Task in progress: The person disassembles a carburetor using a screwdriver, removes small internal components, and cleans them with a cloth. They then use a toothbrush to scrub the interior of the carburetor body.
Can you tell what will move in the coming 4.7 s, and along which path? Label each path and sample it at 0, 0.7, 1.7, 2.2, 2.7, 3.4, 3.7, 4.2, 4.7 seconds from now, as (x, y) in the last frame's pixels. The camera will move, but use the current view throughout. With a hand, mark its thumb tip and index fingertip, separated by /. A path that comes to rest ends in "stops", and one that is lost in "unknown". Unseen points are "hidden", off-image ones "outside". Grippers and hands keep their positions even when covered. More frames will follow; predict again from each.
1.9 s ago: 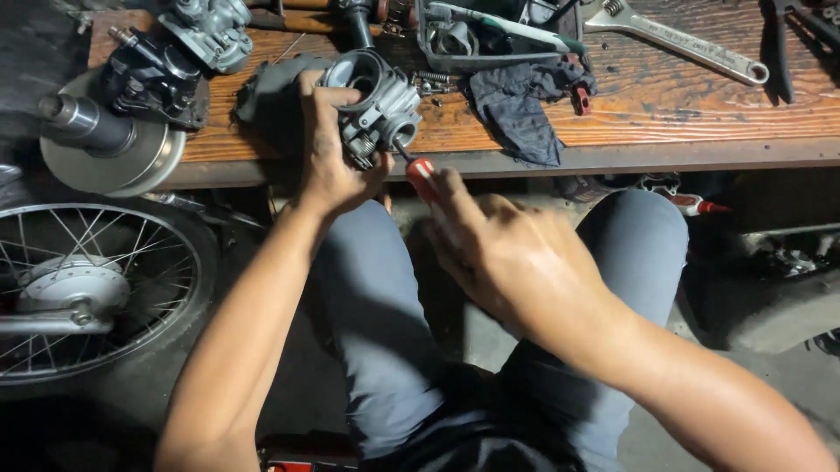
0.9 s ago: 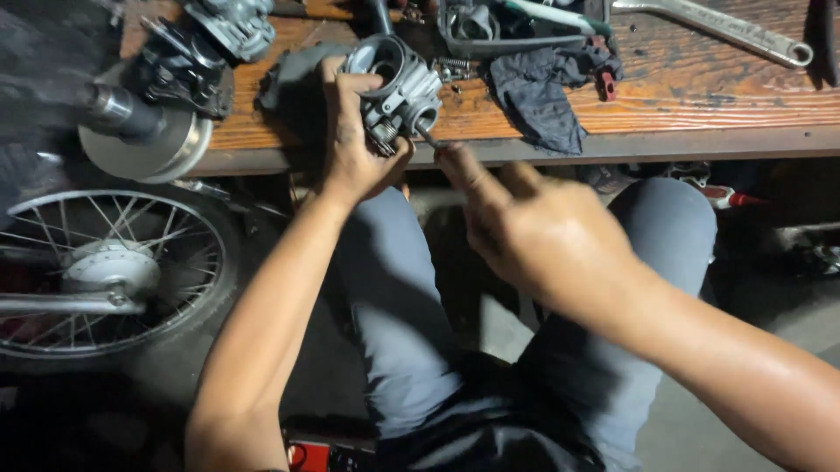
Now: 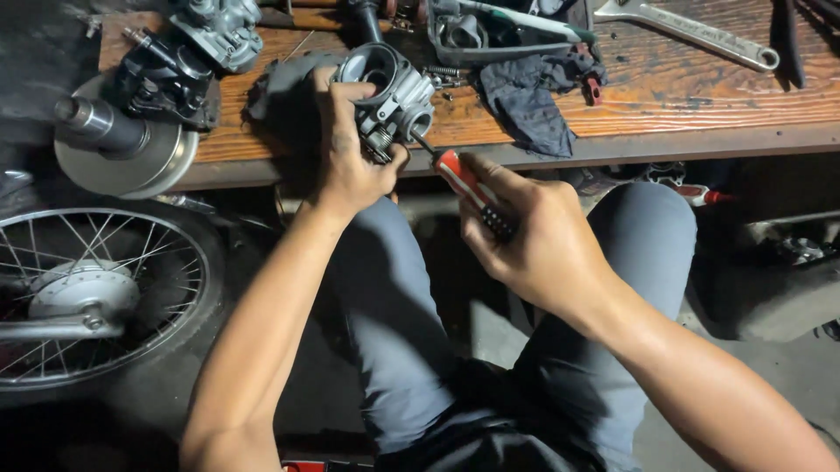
silver carburetor body: (387, 97) (390, 101) (388, 97) (391, 118) (414, 134) (417, 146) (408, 125) (398, 115) (388, 126)
screwdriver with stars-and-stripes handle: (466, 185) (466, 193) (469, 190) (474, 197) (460, 202) (446, 206) (459, 199) (478, 184) (488, 175)
left hand: (392, 143)/(373, 90) (398, 144)/(376, 93) (401, 142)/(371, 92) (419, 148)/(363, 80) (436, 169)/(418, 113) (420, 195)/(430, 89) (411, 184)/(418, 81) (405, 168)/(410, 81) (412, 176)/(399, 83)
right hand: (477, 219)/(474, 161) (473, 233)/(468, 165) (488, 181)/(448, 178) (479, 204)/(472, 189) (458, 212)/(454, 185) (446, 212)/(438, 191) (462, 210)/(455, 187) (483, 194)/(476, 174) (504, 179)/(501, 162)

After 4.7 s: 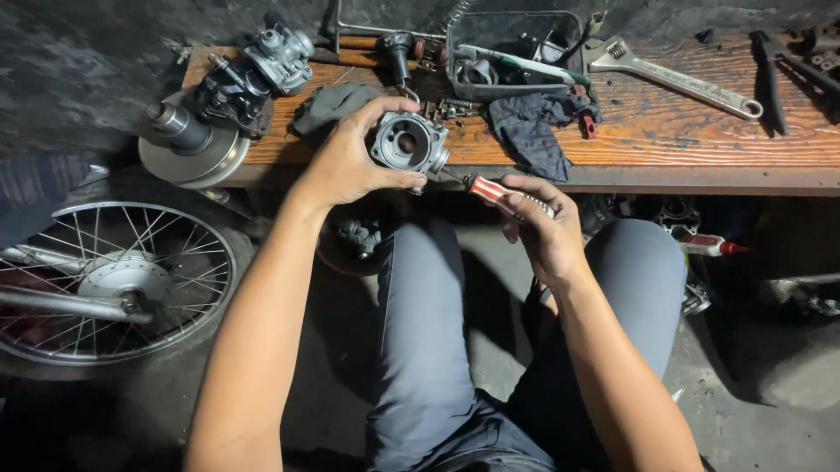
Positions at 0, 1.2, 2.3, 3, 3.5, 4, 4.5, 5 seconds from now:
screwdriver with stars-and-stripes handle: (495, 193) (484, 211) (488, 209) (486, 212) (485, 206) (482, 208) (494, 216) (493, 211)
left hand: (426, 189)/(419, 109) (431, 192)/(417, 121) (426, 187)/(415, 119) (431, 191)/(422, 120) (428, 190)/(418, 122) (432, 192)/(421, 121) (430, 199)/(416, 128) (428, 194)/(412, 123)
right hand: (509, 196)/(507, 183) (506, 192)/(494, 217) (486, 228)/(488, 205) (486, 230)/(488, 209) (492, 215)/(486, 189) (494, 210)/(481, 219) (504, 240)/(511, 216) (513, 236)/(516, 210)

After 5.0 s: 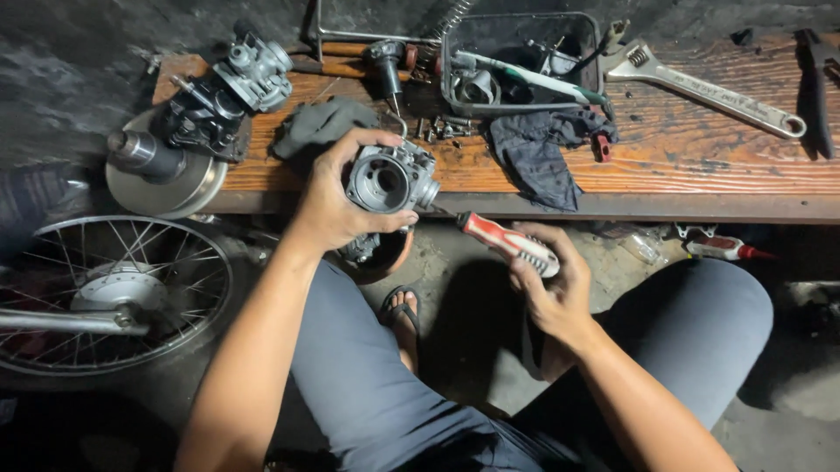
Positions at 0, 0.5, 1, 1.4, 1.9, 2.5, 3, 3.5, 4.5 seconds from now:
left hand: (419, 224)/(401, 145) (420, 222)/(399, 146) (418, 216)/(395, 140) (418, 212)/(395, 141) (421, 211)/(397, 140) (417, 213)/(392, 138) (410, 221)/(404, 136) (397, 212)/(368, 112) (424, 208)/(401, 172)
right hand: (514, 263)/(518, 233) (544, 237)/(516, 243) (544, 235)/(524, 230) (531, 233)/(521, 229) (510, 244)/(504, 230) (508, 245)/(507, 219) (524, 236)/(502, 217) (505, 252)/(492, 230) (497, 255)/(485, 237)

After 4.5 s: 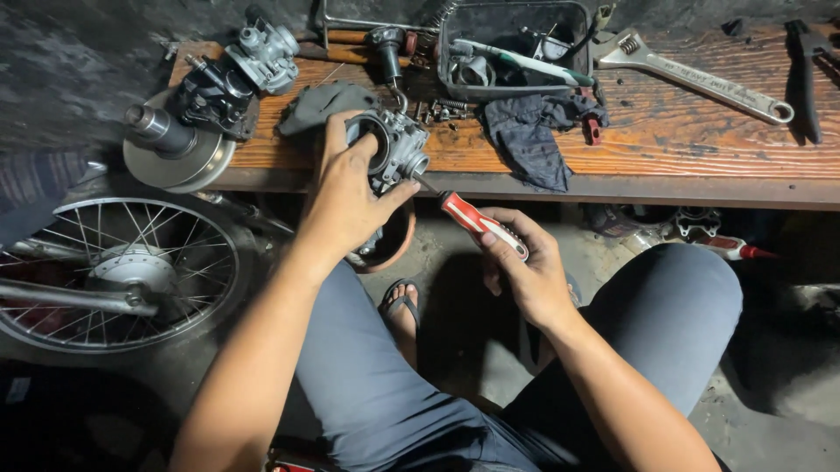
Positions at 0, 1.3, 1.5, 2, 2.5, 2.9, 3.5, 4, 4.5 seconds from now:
silver carburetor body: (392, 148) (405, 118) (406, 121) (406, 121) (409, 118) (408, 113) (403, 117) (407, 122) (396, 113)
screwdriver with stars-and-stripes handle: (470, 218) (455, 206) (456, 208) (454, 206) (445, 200) (437, 208) (457, 199) (444, 198) (438, 197)
left hand: (417, 187)/(395, 152) (413, 156)/(398, 143) (411, 160)/(396, 149) (417, 162)/(387, 109) (424, 161)/(397, 139) (426, 154)/(394, 150) (417, 159)/(389, 165) (422, 167)/(392, 166) (416, 155)/(383, 161)
right hand: (488, 232)/(477, 216) (447, 235)/(457, 199) (442, 225)/(456, 197) (448, 230)/(457, 202) (438, 213)/(445, 196) (429, 233)/(437, 200) (453, 217)/(455, 198) (450, 231)/(449, 181) (453, 224)/(424, 203)

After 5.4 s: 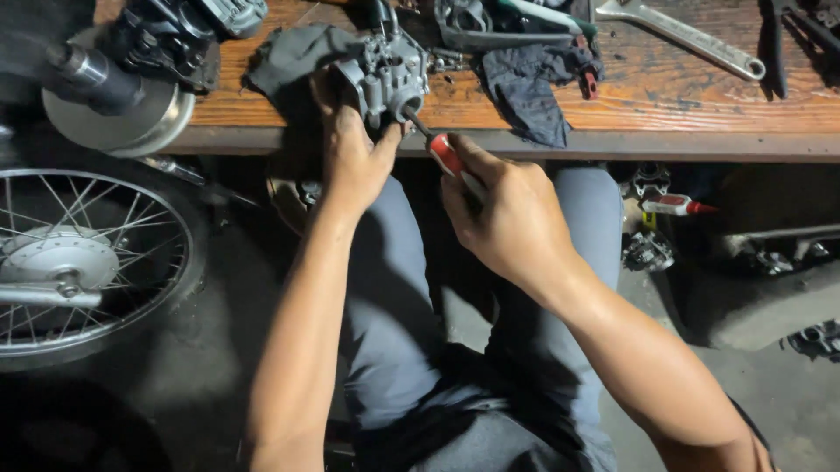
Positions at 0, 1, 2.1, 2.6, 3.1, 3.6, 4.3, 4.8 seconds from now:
screwdriver with stars-and-stripes handle: (450, 160) (463, 146) (458, 137) (455, 139) (447, 134) (449, 151) (456, 148) (436, 135)
left hand: (398, 134)/(372, 111) (397, 116)/(369, 113) (391, 120)/(364, 108) (400, 115)/(378, 101) stops
right hand: (452, 182)/(453, 138) (462, 171)/(474, 125) (468, 155)/(490, 115) (458, 166)/(474, 142) (478, 178)/(437, 125) (447, 176)/(456, 149) (445, 164)/(487, 97) (481, 160)/(453, 114)

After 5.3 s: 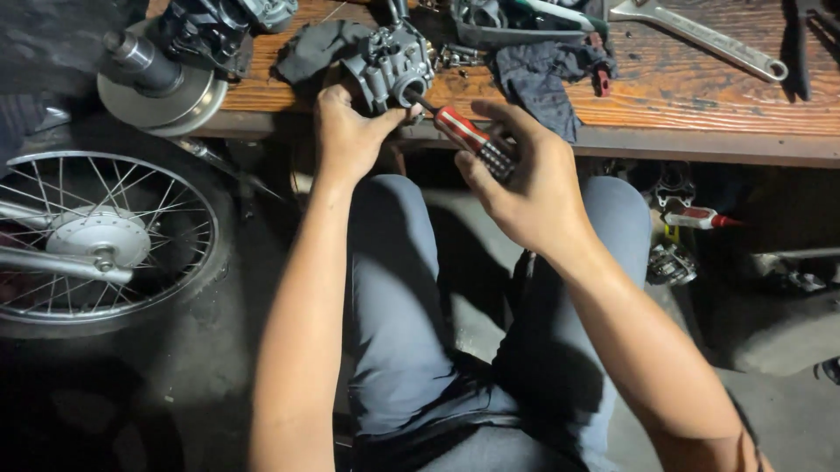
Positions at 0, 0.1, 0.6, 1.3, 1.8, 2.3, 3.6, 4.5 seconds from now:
screwdriver with stars-and-stripes handle: (463, 134) (464, 136) (455, 135) (438, 124) (461, 136) (459, 138) (454, 130) (450, 152)
left hand: (413, 109)/(389, 102) (412, 112)/(394, 103) (402, 115)/(392, 99) (400, 115)/(389, 106) (402, 113)/(383, 101) (381, 72)/(320, 30) (400, 74)/(387, 46) (405, 63)/(392, 44)
right hand: (470, 161)/(476, 109) (469, 154)/(478, 123) (460, 149)/(468, 114) (475, 156)/(455, 104) (483, 164)/(459, 128) (470, 163)/(466, 129) (483, 154)/(444, 108) (458, 182)/(452, 126)

